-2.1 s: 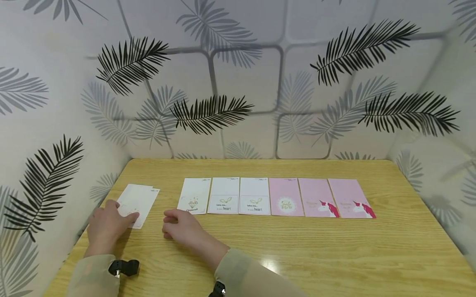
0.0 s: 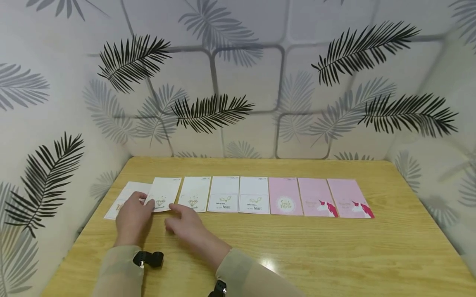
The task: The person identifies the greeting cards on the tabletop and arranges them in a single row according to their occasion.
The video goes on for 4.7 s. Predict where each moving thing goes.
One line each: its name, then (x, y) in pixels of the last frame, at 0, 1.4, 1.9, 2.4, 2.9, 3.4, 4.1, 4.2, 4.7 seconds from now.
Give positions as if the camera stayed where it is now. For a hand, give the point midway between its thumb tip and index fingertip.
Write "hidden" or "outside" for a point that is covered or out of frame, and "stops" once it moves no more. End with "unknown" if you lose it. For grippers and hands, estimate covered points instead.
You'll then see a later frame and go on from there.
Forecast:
white greeting card with gold Thank You lettering: (126, 199) (126, 199) (126, 199) (135, 193) (132, 201) stops
left hand: (157, 197) (160, 197) (160, 198) (145, 192) (130, 197) (130, 203) (131, 205) stops

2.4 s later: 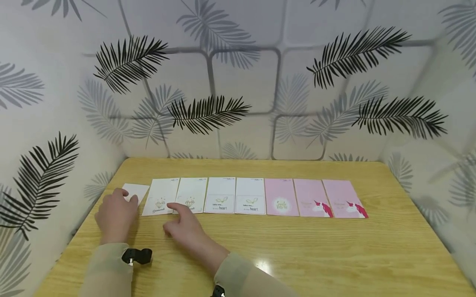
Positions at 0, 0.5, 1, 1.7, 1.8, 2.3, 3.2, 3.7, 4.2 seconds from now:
white greeting card with gold Thank You lettering: (131, 194) (128, 202) (126, 202) (126, 202) (127, 202) (126, 203) (118, 199) (130, 191) (134, 187)
left hand: (141, 193) (126, 199) (126, 204) (127, 206) (127, 207) (125, 208) (106, 200) (117, 195) (121, 191)
right hand: (174, 210) (170, 209) (168, 210) (165, 208) (165, 209) (166, 210) (162, 210) (152, 206) (150, 206)

